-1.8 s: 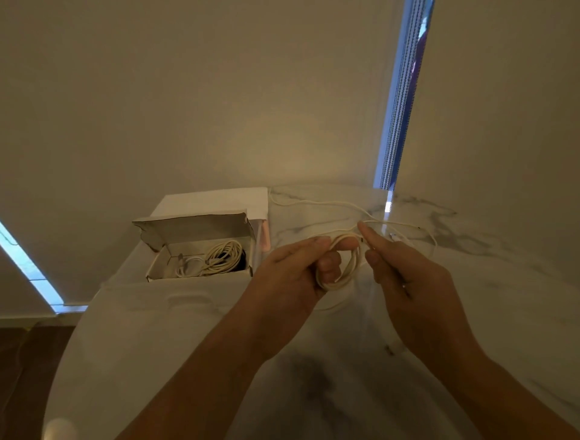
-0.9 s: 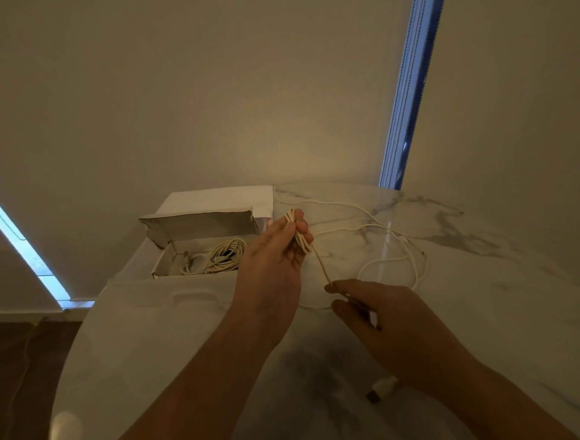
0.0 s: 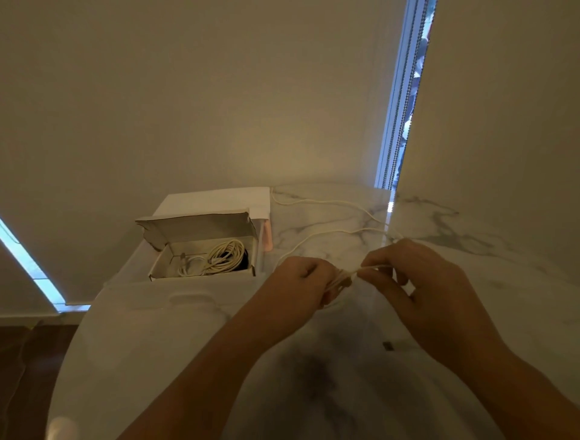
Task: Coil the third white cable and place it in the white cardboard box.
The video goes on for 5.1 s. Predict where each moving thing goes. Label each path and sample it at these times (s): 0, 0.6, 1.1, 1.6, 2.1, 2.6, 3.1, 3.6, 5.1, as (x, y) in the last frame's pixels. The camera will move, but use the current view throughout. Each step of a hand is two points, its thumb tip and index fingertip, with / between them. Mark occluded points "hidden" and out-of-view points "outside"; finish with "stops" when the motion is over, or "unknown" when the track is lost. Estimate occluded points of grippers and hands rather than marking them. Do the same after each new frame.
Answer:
white USB cable, wound into a coil: (342, 279) (347, 264) (311, 227) (294, 230) (332, 240) (346, 267) (339, 253) (301, 222) (355, 260)
left hand: (334, 261)/(343, 292) (322, 230)/(352, 247) (278, 209)/(303, 203) (281, 218)/(298, 210) (330, 249)/(343, 267) (356, 265)/(359, 292) (312, 223)/(343, 236) (259, 202)/(291, 195) (350, 260)/(361, 277)
right hand: (368, 274)/(368, 273) (378, 259)/(361, 243) (352, 277)/(338, 243) (319, 311)/(307, 283) (336, 298)/(335, 308) (367, 268)/(361, 268) (379, 254)/(362, 243) (340, 284)/(330, 262) (374, 260)/(365, 262)

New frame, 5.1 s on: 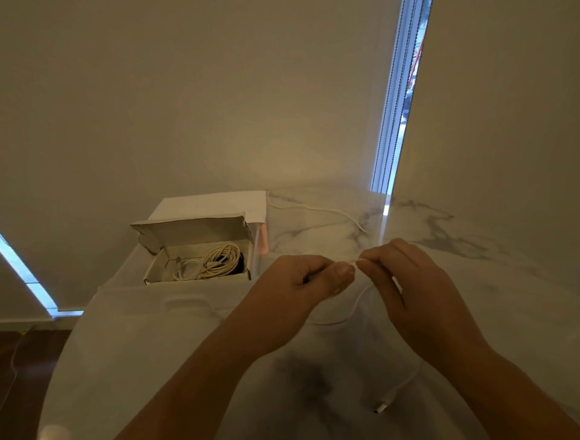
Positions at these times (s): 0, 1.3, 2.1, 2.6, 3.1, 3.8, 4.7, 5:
white USB cable, wound into a coil: (350, 265) (321, 238) (291, 241) (327, 268) (335, 268) (346, 262) (285, 238) (276, 238)
left hand: (345, 265)/(356, 281) (280, 218)/(304, 211) (279, 226)/(306, 231) (324, 258)/(329, 290) (348, 266)/(356, 286) (312, 227)/(346, 238) (269, 222)/(280, 209) (264, 219)/(274, 208)
right hand: (368, 264)/(360, 267) (349, 276)/(351, 283) (316, 313)/(308, 303) (344, 283)/(343, 286) (360, 269)/(352, 267) (360, 265)/(358, 272) (320, 296)/(323, 296) (314, 302)/(317, 300)

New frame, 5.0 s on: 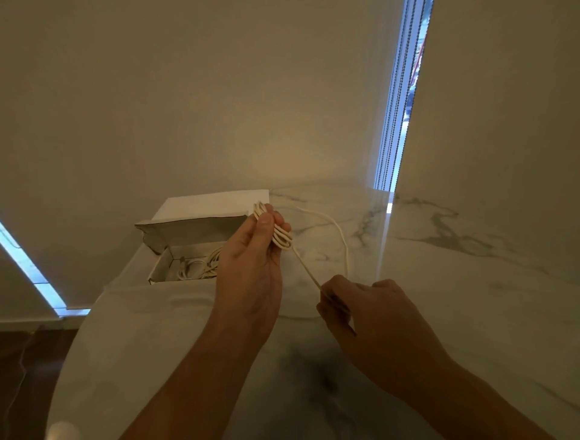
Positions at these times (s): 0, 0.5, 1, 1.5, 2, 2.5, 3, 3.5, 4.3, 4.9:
white USB cable, wound into a coil: (280, 237) (321, 253) (322, 277) (333, 266) (337, 253) (303, 231) (286, 241) (308, 240) (328, 274) (342, 269)
left hand: (268, 218)/(277, 207) (327, 256)/(330, 280) (351, 278)/(334, 299) (325, 246)/(325, 276) (309, 225)/(328, 237) (269, 209)/(291, 206) (272, 220)/(286, 212) (318, 247)/(328, 261) (345, 277)/(334, 303) (331, 261)/(338, 282)
right hand: (318, 301)/(321, 299) (342, 289)/(336, 290) (358, 276)/(349, 274) (368, 263)/(366, 266) (356, 269)/(354, 275) (345, 282)/(349, 292) (317, 312)/(304, 293) (312, 325)/(307, 319) (361, 275)/(359, 273) (387, 258)/(379, 251)

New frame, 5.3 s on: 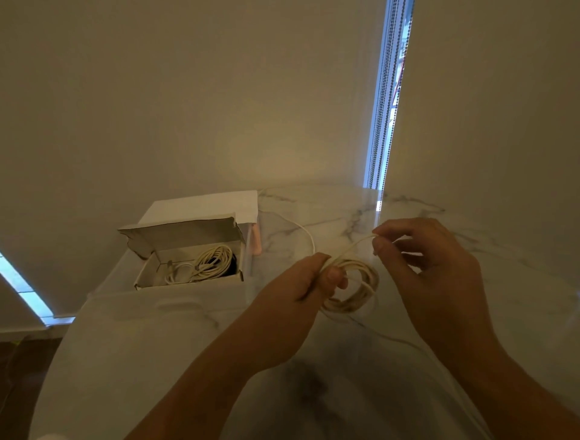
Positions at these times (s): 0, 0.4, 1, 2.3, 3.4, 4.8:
white USB cable, wound into a coil: (361, 290) (362, 288) (348, 279) (345, 279) (327, 235) (346, 250)
left hand: (338, 267)/(348, 286) (337, 264)/(348, 287) (329, 261)/(335, 274) (334, 269)/(333, 262) (312, 250)/(305, 228) (328, 259)/(329, 242)
right hand: (382, 243)/(379, 236) (365, 254)/(356, 257) (353, 248)/(339, 286) (387, 235)/(379, 232) (389, 232)/(394, 223) (371, 248)/(358, 240)

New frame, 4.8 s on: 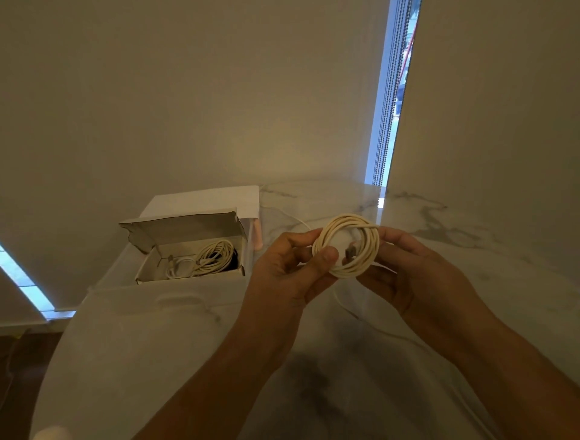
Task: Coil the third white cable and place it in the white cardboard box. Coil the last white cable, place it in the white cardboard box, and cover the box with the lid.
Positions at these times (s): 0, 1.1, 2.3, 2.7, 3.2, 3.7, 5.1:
white USB cable, wound into a coil: (349, 245) (261, 241) (162, 251) (166, 259) (167, 260) (169, 261) (170, 264)
thin white cable: (344, 308) (344, 308) (344, 308) (344, 308) (344, 308) (344, 308) (359, 328)
left hand: (331, 254)/(332, 237) (245, 235)/(246, 223) (156, 251)/(151, 255) (151, 257)/(145, 256) (130, 259)/(138, 255) (134, 262)/(143, 259) (323, 348)/(313, 382)
right hand: (374, 243)/(361, 235) (283, 231)/(278, 236) (181, 238)/(192, 246) (185, 245)/(194, 252) (186, 247)/(198, 250) (186, 248)/(199, 251) (388, 343)/(411, 347)

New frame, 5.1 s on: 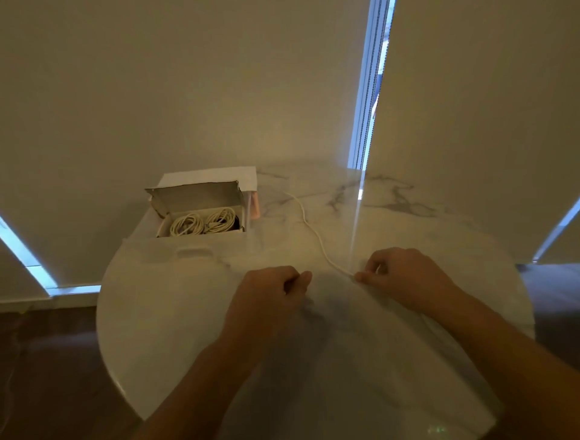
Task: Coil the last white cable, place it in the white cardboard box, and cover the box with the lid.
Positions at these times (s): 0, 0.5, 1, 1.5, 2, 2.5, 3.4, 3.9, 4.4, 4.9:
thin white cable: (335, 266) (348, 243) (329, 216) (319, 219) (308, 215) (301, 221) (327, 216) (326, 220) (306, 203) (277, 212)
left hand: (308, 268)/(301, 292) (329, 269)/(328, 289) (328, 250)/(336, 269) (284, 204)/(305, 214) (284, 193)/(294, 187) (278, 192)/(288, 185) (310, 209)/(321, 204) (316, 211)/(335, 217) (287, 195)/(303, 189) (267, 192)/(269, 186)
right hand: (355, 274)/(371, 277) (332, 228)/(341, 241) (331, 175)/(329, 189) (341, 210)/(347, 215) (327, 223)/(333, 233) (311, 236)/(328, 246) (339, 200)/(338, 201) (350, 193)/(348, 197) (322, 215)/(314, 206) (293, 242)/(311, 254)

